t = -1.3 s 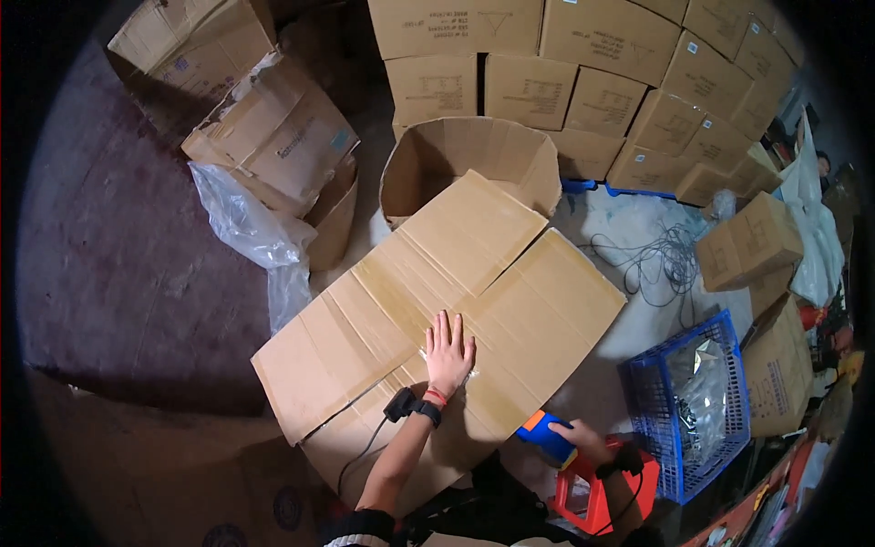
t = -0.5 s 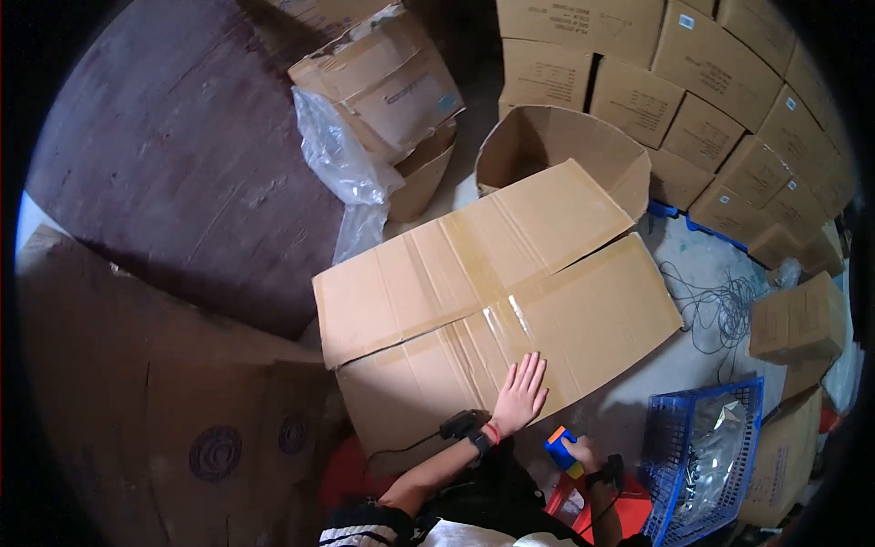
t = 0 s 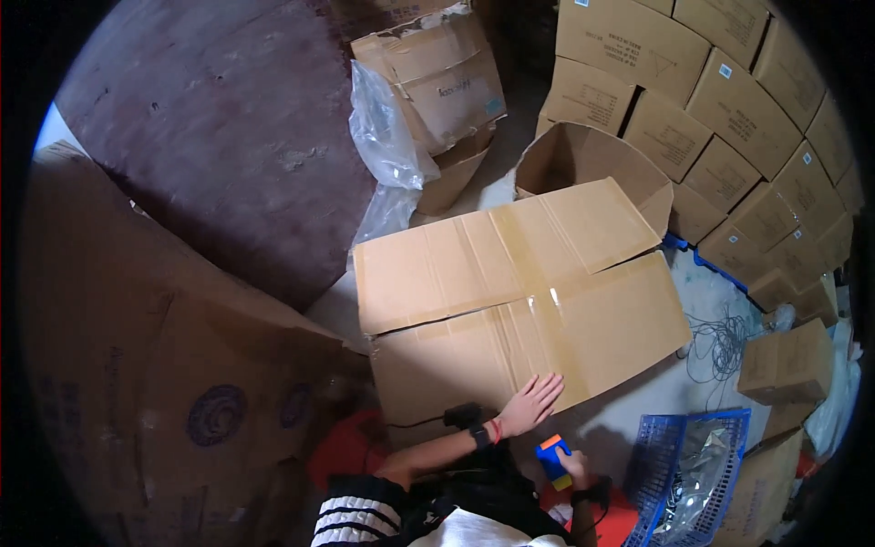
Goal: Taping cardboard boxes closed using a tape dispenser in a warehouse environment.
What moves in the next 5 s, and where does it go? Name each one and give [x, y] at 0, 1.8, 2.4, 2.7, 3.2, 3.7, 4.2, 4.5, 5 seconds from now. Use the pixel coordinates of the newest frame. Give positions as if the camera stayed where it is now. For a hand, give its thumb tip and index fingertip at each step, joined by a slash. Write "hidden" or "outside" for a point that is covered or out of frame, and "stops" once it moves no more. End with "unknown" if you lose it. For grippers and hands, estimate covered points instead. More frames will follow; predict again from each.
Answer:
blue and orange tape dispenser: [555, 461] [521, 475] [539, 434] [505, 413] [455, 413] [466, 441] [451, 453] [471, 465] [488, 487]
left hand: [553, 404]/[559, 376] [473, 277]/[475, 259] [444, 319]/[450, 296] [443, 321]/[448, 299] [370, 409]/[374, 393] [388, 475]/[374, 454] [387, 458]/[386, 446] [416, 448]/[420, 442] [431, 469]/[433, 467]
right hand: [556, 447]/[568, 456] [524, 470]/[533, 480] [548, 440]/[543, 447] [516, 425]/[512, 424] [466, 414]/[464, 401] [493, 449]/[473, 419] [477, 462]/[475, 438] [489, 480]/[494, 450] [509, 498]/[504, 483]

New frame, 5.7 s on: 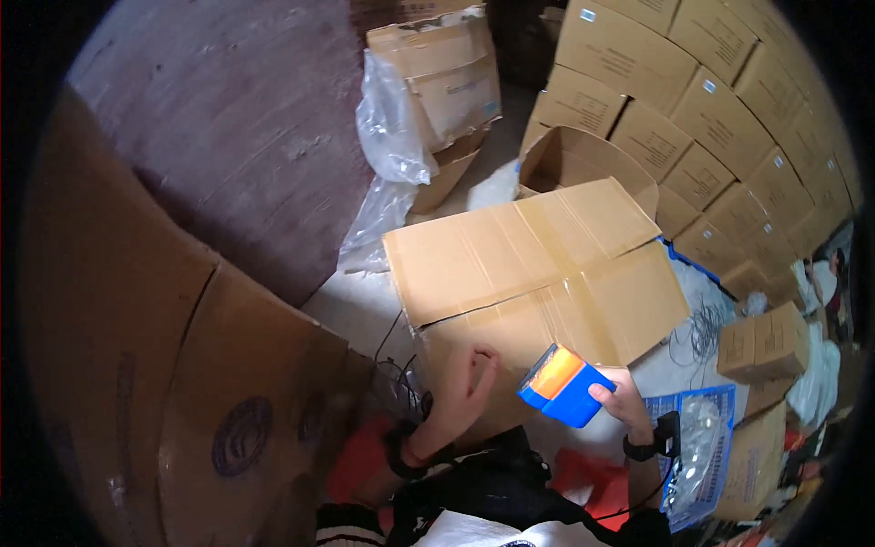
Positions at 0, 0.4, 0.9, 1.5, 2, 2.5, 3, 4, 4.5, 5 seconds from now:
blue and orange tape dispenser: [567, 387] [527, 368] [473, 360] [488, 290] [463, 284] [452, 278] [420, 293] [421, 294] [428, 291] [450, 282]
left hand: [497, 365]/[495, 361] [456, 362]/[462, 359] [423, 369]/[419, 370] [368, 332]/[369, 341] [399, 334]/[403, 341] [382, 337]/[388, 342] [406, 334]/[410, 337] [413, 318]/[410, 314] [474, 344]/[466, 334] [472, 328]/[446, 313]
right hand: [586, 389]/[582, 389] [543, 366]/[544, 360] [480, 350]/[488, 351] [489, 278]/[499, 282] [458, 269]/[480, 274] [444, 262]/[467, 266] [409, 280]/[440, 279] [408, 282]/[437, 280] [416, 278]/[440, 277] [438, 268]/[463, 270]

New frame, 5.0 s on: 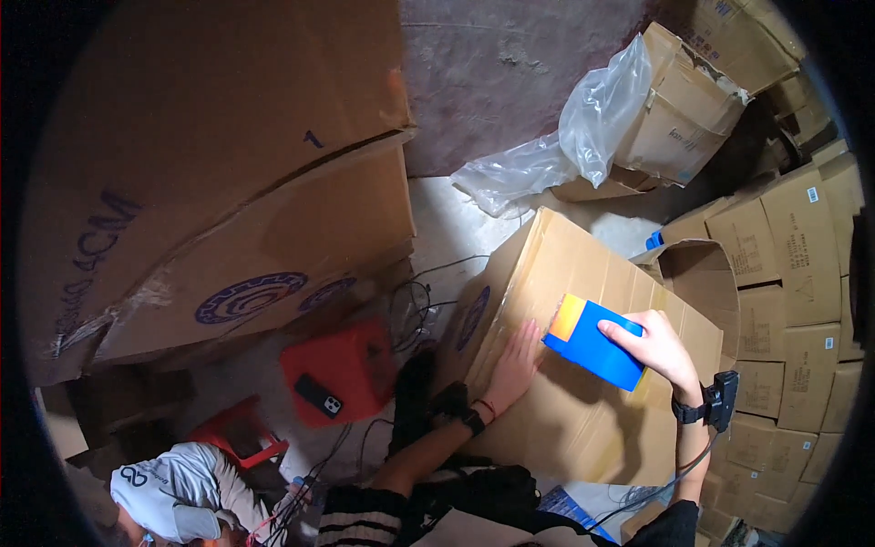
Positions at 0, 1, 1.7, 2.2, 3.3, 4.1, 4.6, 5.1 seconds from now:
blue and orange tape dispenser: [596, 342] [605, 357] [598, 353] [598, 355] [669, 394] [666, 392] [717, 405] [729, 414]
left hand: [542, 359]/[535, 327] [531, 355]/[530, 336] [525, 346]/[521, 327] [534, 352]/[526, 327] [557, 345]/[533, 332] [590, 354]/[565, 346] [601, 364]/[587, 354] [647, 379]/[651, 361]
right hand: [605, 327]/[611, 339] [610, 346]/[611, 355] [602, 342]/[603, 348] [605, 344]/[605, 350] [677, 391]/[670, 390] [673, 388]/[665, 387] [726, 402]/[718, 401] [736, 411]/[733, 410]

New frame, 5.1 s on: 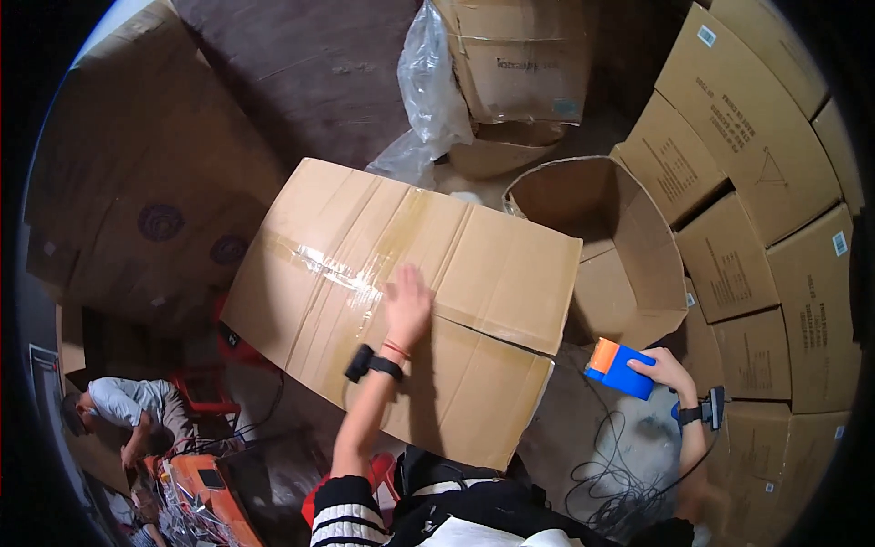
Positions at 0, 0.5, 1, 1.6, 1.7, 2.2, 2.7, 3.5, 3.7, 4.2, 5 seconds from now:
blue and orange tape dispenser: [621, 369] [612, 379] [610, 375] [601, 375] [605, 375] [611, 378] [567, 366] [569, 356] [567, 356] [565, 399] [559, 458]
left hand: [424, 298]/[421, 274] [549, 317]/[554, 293] [542, 322]/[547, 297] [553, 326]/[549, 298] [552, 326]/[547, 298] [550, 326]/[546, 298] [553, 340]/[557, 311] [553, 352]/[564, 321] [554, 353]/[564, 320] [551, 351]/[565, 322] [548, 436]/[554, 430]
right hand: [631, 363]/[635, 365] [621, 376]/[621, 372] [619, 370]/[622, 374] [609, 369]/[615, 375] [613, 367]/[616, 375] [617, 374]/[619, 373] [560, 357]/[573, 356] [557, 343]/[570, 343] [558, 343]/[571, 344] [555, 353]/[561, 353] [572, 453]/[567, 467]

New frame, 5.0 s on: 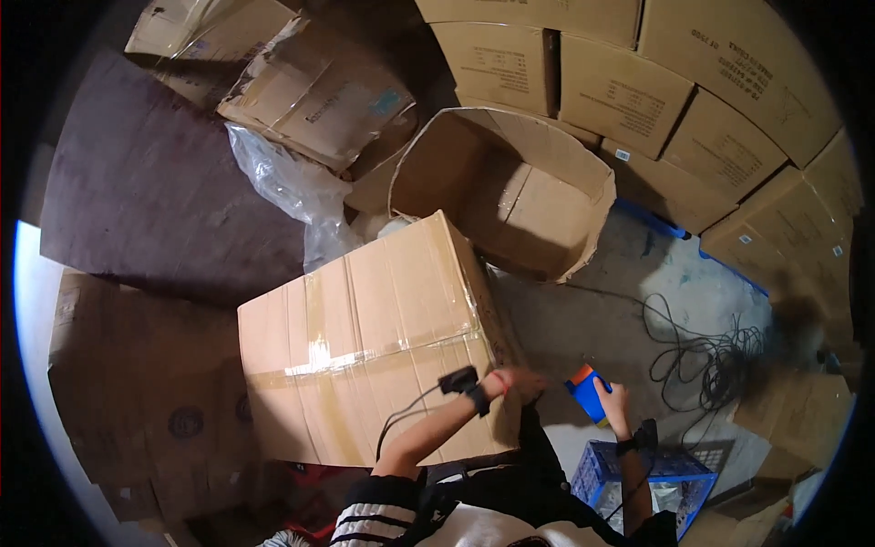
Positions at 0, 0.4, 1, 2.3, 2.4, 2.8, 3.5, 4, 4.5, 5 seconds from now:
blue and orange tape dispenser: [589, 392] [566, 383] [565, 444] [278, 458] [277, 457] [245, 434] [236, 386] [238, 383] [243, 385] [301, 365]
left hand: [547, 387]/[554, 376] [410, 346]/[390, 328] [387, 406]/[387, 386] [243, 471]/[249, 467] [244, 469]/[249, 466] [233, 433]/[236, 432] [255, 375]/[261, 375] [270, 374]/[278, 372] [278, 362]/[272, 354] [254, 367]/[252, 360]
right hand: [596, 380]/[605, 394] [572, 371]/[585, 383] [574, 444]/[582, 445] [268, 457]/[284, 447] [267, 456]/[282, 446] [237, 429]/[248, 426] [227, 379]/[241, 377] [227, 376]/[241, 372] [233, 376]/[247, 374] [292, 358]/[305, 355]

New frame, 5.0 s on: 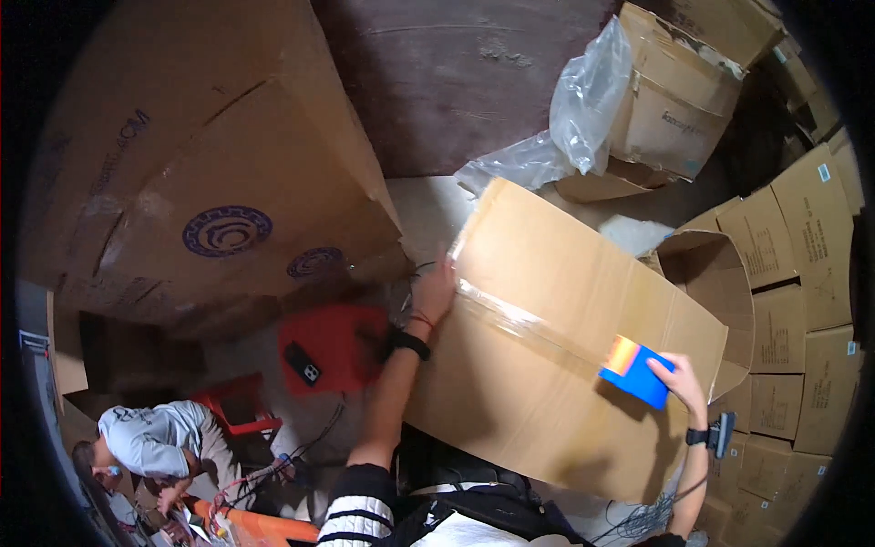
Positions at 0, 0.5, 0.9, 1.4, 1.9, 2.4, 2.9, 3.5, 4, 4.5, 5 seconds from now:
blue and orange tape dispenser: [637, 372] [685, 401] [673, 405] [672, 403] [701, 422] [723, 431] [715, 425] [700, 421] [688, 414] [679, 398] [671, 392]
left hand: [451, 263]/[442, 246] [517, 299]/[501, 275] [616, 363]/[617, 337] [615, 362]/[618, 336] [605, 358]/[609, 334] [670, 393]/[669, 375] unknown
right hand: [649, 364]/[646, 364] [696, 395]/[694, 400] [685, 398]/[682, 400] [680, 396]/[681, 401] [712, 417]/[706, 417] [733, 427]/[727, 425] [724, 422]/[717, 421] [706, 418]/[703, 416] [691, 408]/[692, 407] [677, 386]/[680, 385] [665, 385]/[669, 383]

